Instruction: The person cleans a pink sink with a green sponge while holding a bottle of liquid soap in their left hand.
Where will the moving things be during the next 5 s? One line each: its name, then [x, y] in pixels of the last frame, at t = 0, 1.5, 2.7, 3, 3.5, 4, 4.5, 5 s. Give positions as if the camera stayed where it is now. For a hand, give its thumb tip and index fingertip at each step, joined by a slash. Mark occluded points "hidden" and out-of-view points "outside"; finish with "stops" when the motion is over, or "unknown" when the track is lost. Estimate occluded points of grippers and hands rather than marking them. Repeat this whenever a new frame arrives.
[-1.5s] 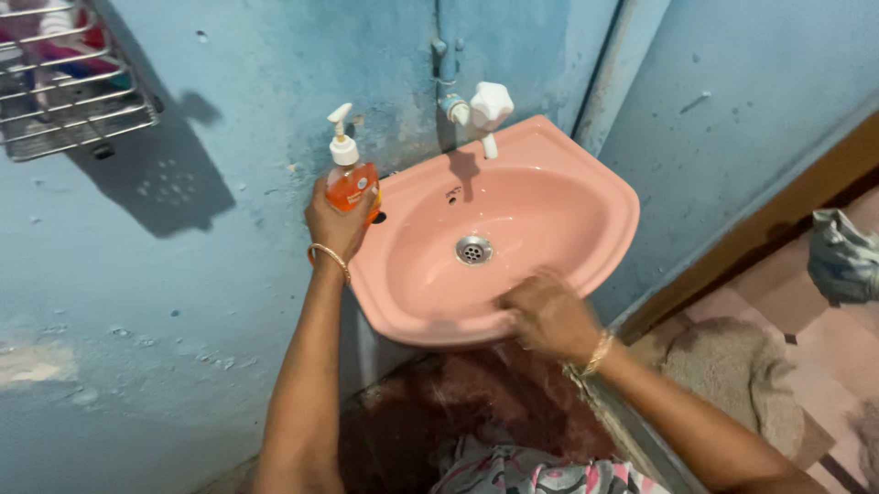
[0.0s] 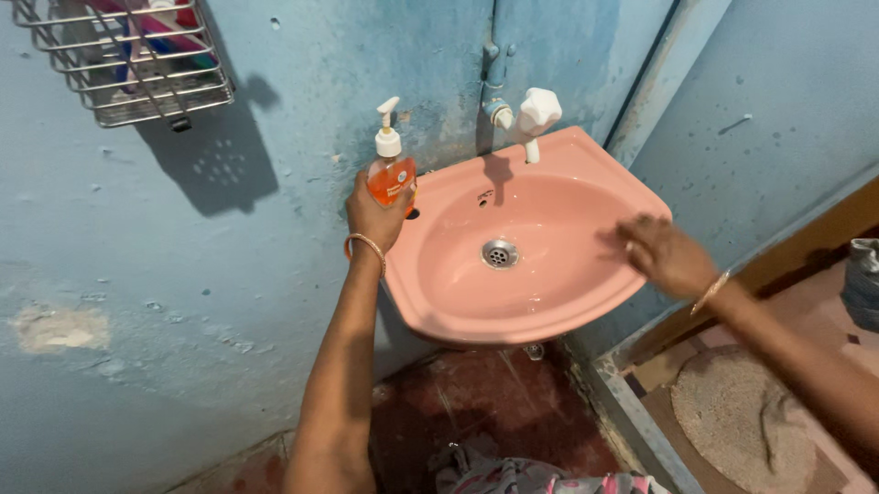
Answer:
orange liquid soap pump bottle: [391, 178] [375, 170] [380, 176] [383, 174] stops
green sponge: hidden [499, 322] [400, 303] [504, 333] [456, 325] [577, 310] [590, 288] [628, 267]
right hand: [619, 249]/[613, 225] [494, 348]/[493, 329] [412, 337]/[402, 303] [483, 351]/[488, 338] [449, 351]/[453, 322] [577, 309]/[570, 300] [591, 290]/[581, 287] [649, 274]/[623, 265]

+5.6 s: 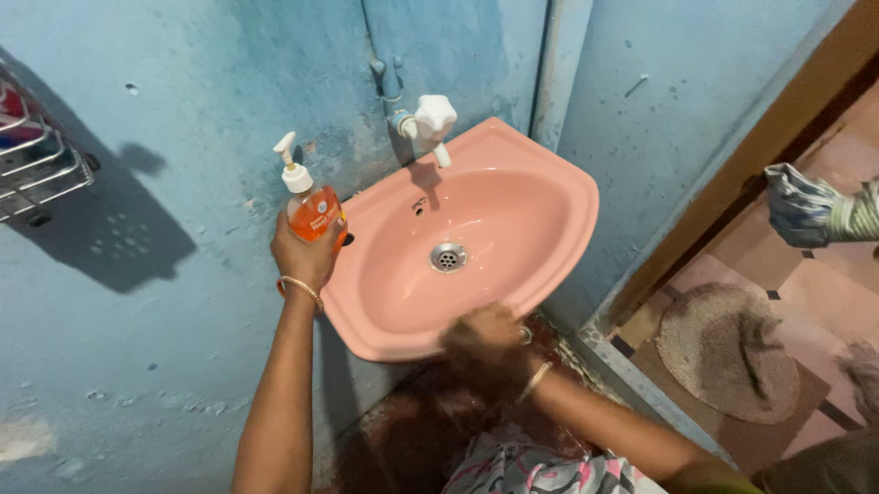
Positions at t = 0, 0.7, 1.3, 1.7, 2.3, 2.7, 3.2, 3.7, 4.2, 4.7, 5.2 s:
green sponge: [532, 195] [504, 137] [503, 130] [502, 126] [500, 132] hidden hidden hidden [521, 231] [484, 271] [432, 327]
right hand: [457, 354]/[461, 347] [503, 156]/[502, 124] [541, 200]/[534, 158] [485, 169]/[484, 133] [491, 185]/[483, 142] [522, 258]/[511, 249] [414, 361]/[413, 323] [421, 331]/[422, 321] [504, 262]/[503, 233] [449, 334]/[445, 320] [445, 337]/[437, 327]

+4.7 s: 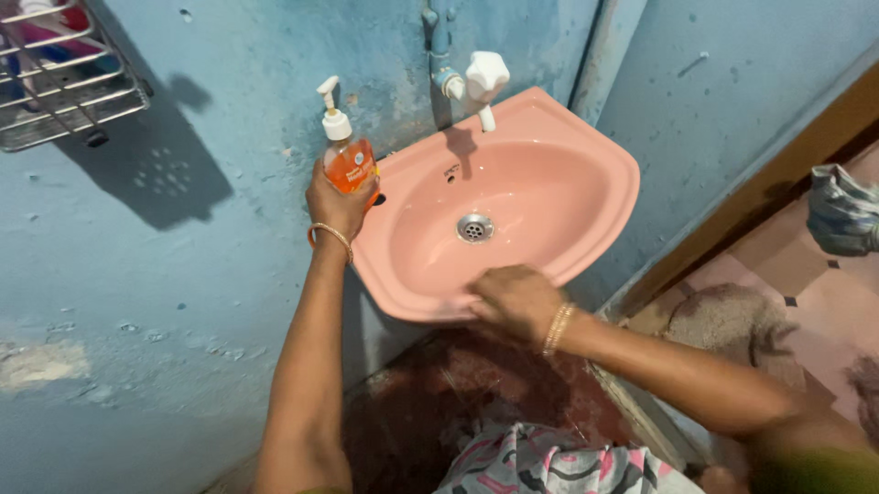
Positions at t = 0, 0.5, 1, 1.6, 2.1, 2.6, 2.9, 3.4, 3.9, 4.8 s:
green sponge: [513, 241] [460, 290] [588, 228] [448, 301] [575, 160] [499, 153] [457, 149] [405, 220] [478, 180] [425, 283]
right hand: [475, 299]/[471, 285] [472, 300]/[465, 290] [592, 223]/[580, 230] [457, 315]/[453, 302] [577, 165]/[569, 148] [401, 190]/[395, 157] [464, 196]/[445, 165] [419, 241]/[398, 210] [489, 197]/[459, 191] [481, 292]/[451, 287]

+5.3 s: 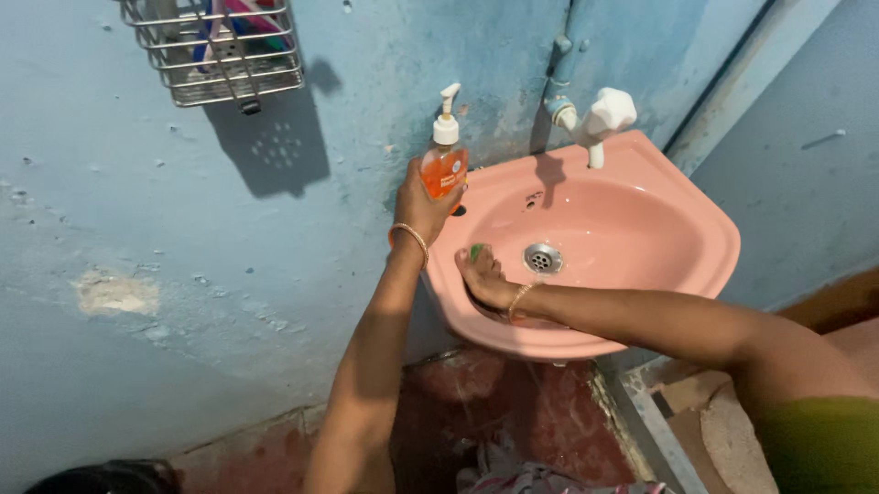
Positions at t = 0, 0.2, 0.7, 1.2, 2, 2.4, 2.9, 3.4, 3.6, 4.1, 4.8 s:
green sponge: [477, 254] [515, 237] [524, 256] [606, 247] [546, 234] [555, 181] [695, 223] [444, 282] [501, 320] [705, 190] [492, 181]
right hand: [468, 238]/[499, 231] [482, 251]/[519, 234] [491, 257]/[532, 235] [581, 283]/[593, 251] [544, 279]/[534, 237] [558, 223]/[536, 204] [669, 255]/[666, 213] [449, 332]/[446, 281] [515, 351]/[498, 315] [698, 229]/[700, 183] [510, 204]/[488, 187]

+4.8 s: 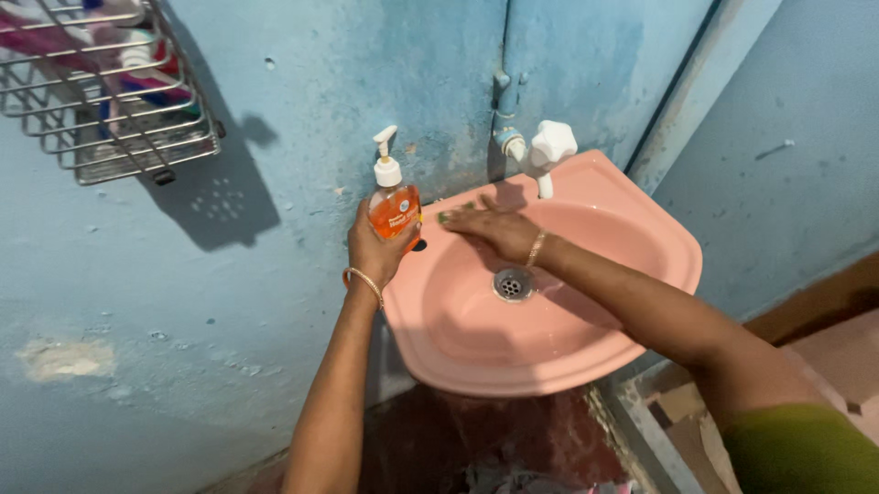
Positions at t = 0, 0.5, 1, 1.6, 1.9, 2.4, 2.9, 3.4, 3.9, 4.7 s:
green sponge: [450, 217] [607, 171] [685, 290] [594, 362] [671, 278] [681, 292] [625, 170] [417, 231] [468, 357] [512, 353]
right hand: [471, 238]/[447, 223] [610, 191]/[610, 175] [688, 277]/[666, 285] [582, 348]/[600, 339] [655, 271]/[658, 276] [661, 286]/[694, 277] [579, 190]/[596, 184] [402, 264]/[400, 247] [489, 389]/[462, 376] [502, 392]/[497, 375]

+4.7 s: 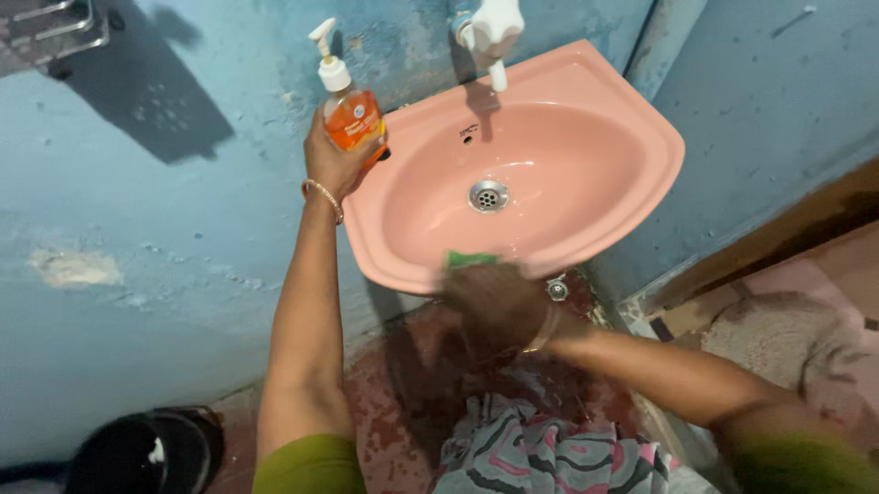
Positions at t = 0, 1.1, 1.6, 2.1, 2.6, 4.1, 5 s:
green sponge: [471, 262] [489, 222] [529, 176] [500, 202] [600, 94] [620, 104] [484, 277]
right hand: [461, 299]/[456, 283] [509, 226]/[511, 186] [502, 221]/[508, 175] [500, 241]/[500, 210] [571, 148]/[597, 89] [601, 153]/[610, 105] [490, 293]/[509, 270]

